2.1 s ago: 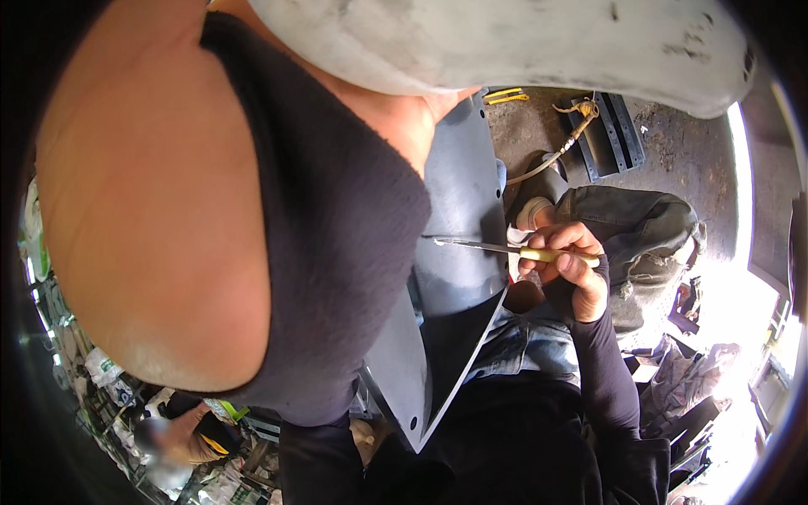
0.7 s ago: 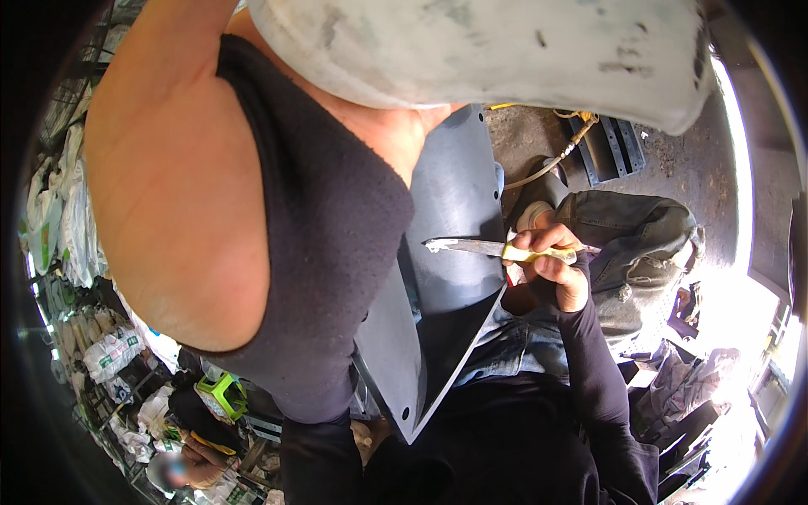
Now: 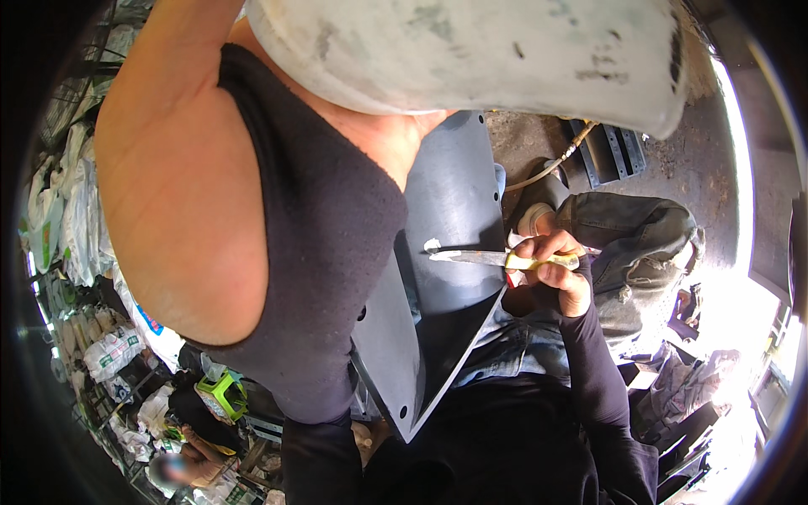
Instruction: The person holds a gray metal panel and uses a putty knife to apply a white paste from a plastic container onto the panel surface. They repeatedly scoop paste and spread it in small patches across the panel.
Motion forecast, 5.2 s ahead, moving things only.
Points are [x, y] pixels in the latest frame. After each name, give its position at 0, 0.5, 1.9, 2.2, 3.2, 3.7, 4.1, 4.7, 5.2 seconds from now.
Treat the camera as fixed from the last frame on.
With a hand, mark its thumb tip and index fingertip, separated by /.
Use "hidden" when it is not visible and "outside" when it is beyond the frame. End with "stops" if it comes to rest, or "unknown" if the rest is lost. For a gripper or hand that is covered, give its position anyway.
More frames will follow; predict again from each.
translucent plastic paste container: [473, 57] [470, 56] [406, 102] [404, 105] [291, 140] [221, 179] [208, 175] [206, 169] [216, 162]
yellow-handled knife: [505, 259] [507, 250] [524, 218] [535, 196] [514, 196] [574, 173] [545, 196] [516, 197] [516, 204]
gray curved metal panel: [433, 278] [433, 278] [407, 296] [403, 295] [404, 249] [387, 232] stops
left hand: [217, 29]/outside [214, 23]/outside outside outside [146, 104]/[353, 43] [202, 76]/[327, 66] [208, 73]/[308, 54] [226, 66]/[317, 49] unknown
right hand: [539, 270]/[538, 261] [542, 265]/[540, 255] [458, 270]/[521, 200] [478, 200]/[539, 160] [448, 226]/[503, 177] [602, 177]/[585, 165] [598, 204]/[578, 183] [558, 200]/[549, 187] [556, 203]/[546, 195]

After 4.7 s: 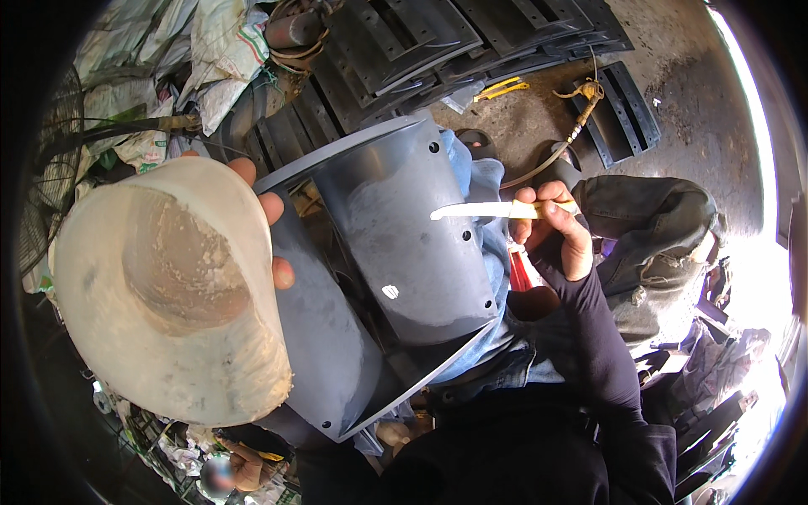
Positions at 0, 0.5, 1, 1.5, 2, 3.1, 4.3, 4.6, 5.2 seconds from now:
translucent plastic paste container: [173, 290] [174, 291] [176, 293] [177, 289] [172, 261] [189, 266] [188, 278] [192, 268] [303, 209]
yellow-handled knife: [508, 210] [508, 218] [510, 222] [505, 211] [536, 233] [505, 208] [512, 228] [508, 220] [540, 260]
right hand: [554, 207]/[543, 194] [552, 211]/[540, 203] [555, 210]/[544, 204] [553, 204]/[542, 196] [583, 223]/[569, 211] [557, 208]/[542, 199] [562, 226]/[549, 216] [554, 216]/[540, 204] [524, 264]/[515, 259]

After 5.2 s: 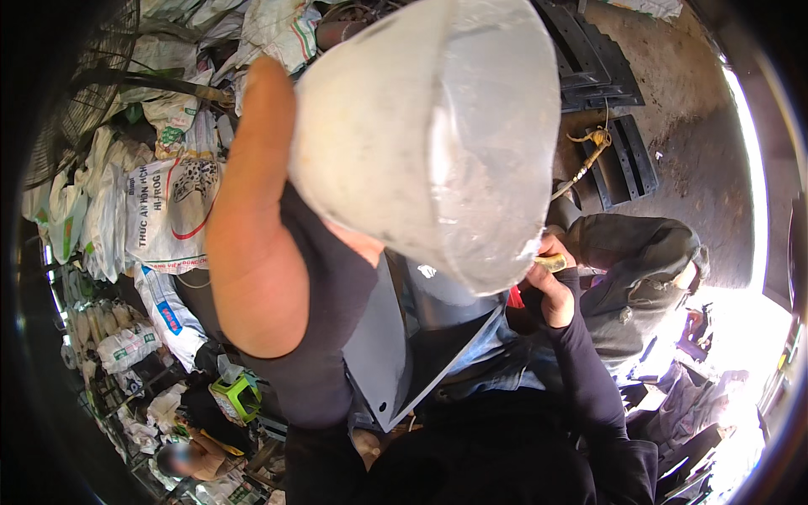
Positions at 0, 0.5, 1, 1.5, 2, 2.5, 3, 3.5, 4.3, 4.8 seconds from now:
yellow-handled knife: [545, 263] [494, 265] [498, 272] [497, 272] [498, 260] [496, 263] [495, 272] [496, 261] [497, 260] [497, 272]
left hand: [238, 89]/[357, 21] [253, 83]/[370, 41] [249, 87]/[372, 43] [250, 83]/[377, 39] [250, 81]/[377, 40] [249, 83]/[379, 39] [252, 82]/[379, 43] [252, 77]/[381, 35] [246, 82]/[374, 40] unknown

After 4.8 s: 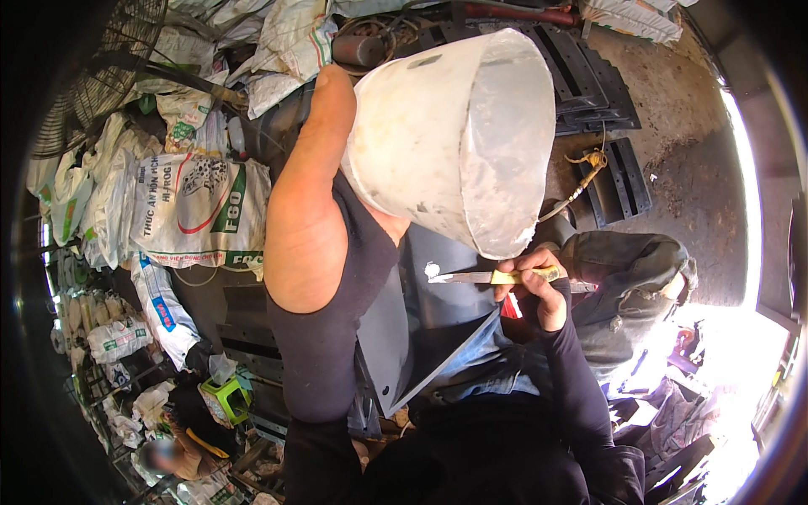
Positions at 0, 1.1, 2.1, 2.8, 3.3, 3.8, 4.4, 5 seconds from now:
translucent plastic paste container: hidden [450, 188] [431, 180] [262, 171] [283, 176] [326, 180] [361, 183] [435, 209]
yellow-handled knife: [495, 276] [655, 334] [603, 284] [531, 262] [525, 268] [528, 262] [540, 270] [588, 203]
right hand: [531, 275]/[522, 270] [712, 362]/[700, 325] [675, 262]/[632, 254] [571, 265]/[557, 258] [557, 277]/[549, 265] [560, 273]/[553, 263] [584, 258]/[569, 251] [531, 189]/[533, 198]

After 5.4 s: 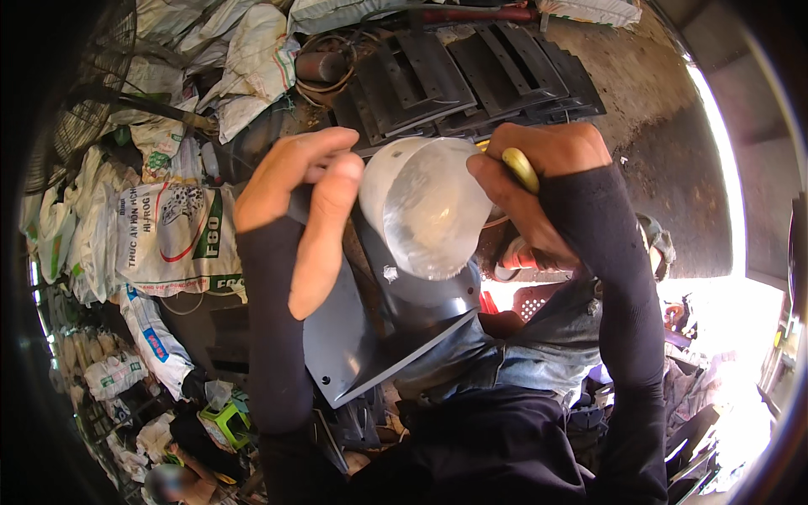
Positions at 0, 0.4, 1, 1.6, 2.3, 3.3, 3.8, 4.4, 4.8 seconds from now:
translucent plastic paste container: [425, 206] [457, 193] [400, 147] [400, 143] [402, 145] [404, 147] [408, 148] [405, 149] [412, 152]
yellow-handled knife: [520, 169] [523, 146] [506, 251] [496, 252] stops
left hand: [357, 164]/[361, 134] [381, 213]/[409, 185] [350, 191]/[358, 177] [350, 191]/[360, 174] [352, 192]/[361, 180] [356, 193]/[364, 181] [359, 197]/[363, 183] stops
right hand: [478, 164]/[502, 169] [490, 144]/[517, 147] [548, 231]/[525, 235] [533, 235]/[517, 237] stops

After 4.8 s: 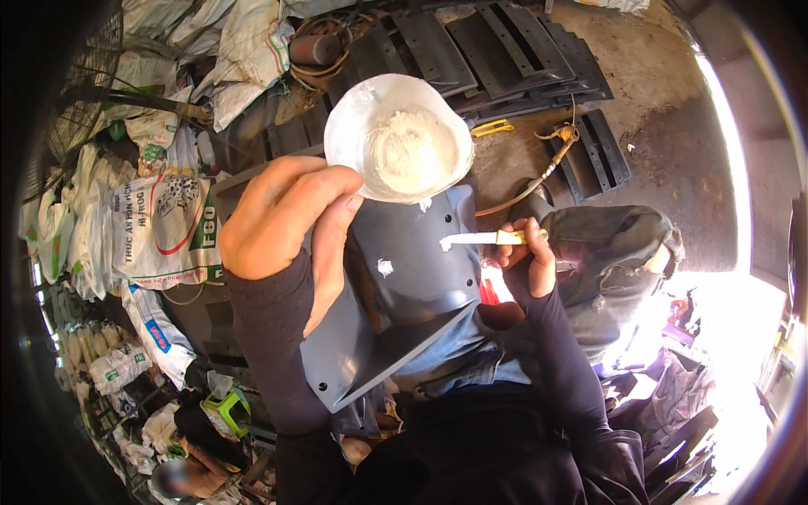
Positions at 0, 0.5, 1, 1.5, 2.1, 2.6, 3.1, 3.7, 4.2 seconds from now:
translucent plastic paste container: [398, 139] [399, 139] [398, 141] [399, 142] [427, 137] [423, 144] [458, 104] [484, 81] [497, 93]
yellow-handled knife: [496, 237] [495, 245] [497, 245] [496, 238] [484, 284] [541, 280] [471, 294] hidden hidden
left hand: [339, 195]/[346, 178] [341, 197]/[348, 183] [342, 197]/[348, 183] [344, 197]/[353, 183] [361, 196]/[370, 181] [365, 199]/[374, 188] [384, 160]/[393, 142] [430, 122]/[432, 101] [436, 124]/[440, 104]
right hand: [533, 224]/[516, 228] [536, 224]/[512, 231] [535, 226]/[516, 232] [535, 225]/[518, 232] [471, 284]/[448, 248] [507, 273]/[503, 262] [468, 291]/[446, 253] [416, 267]/[406, 208] [417, 248]/[406, 192]

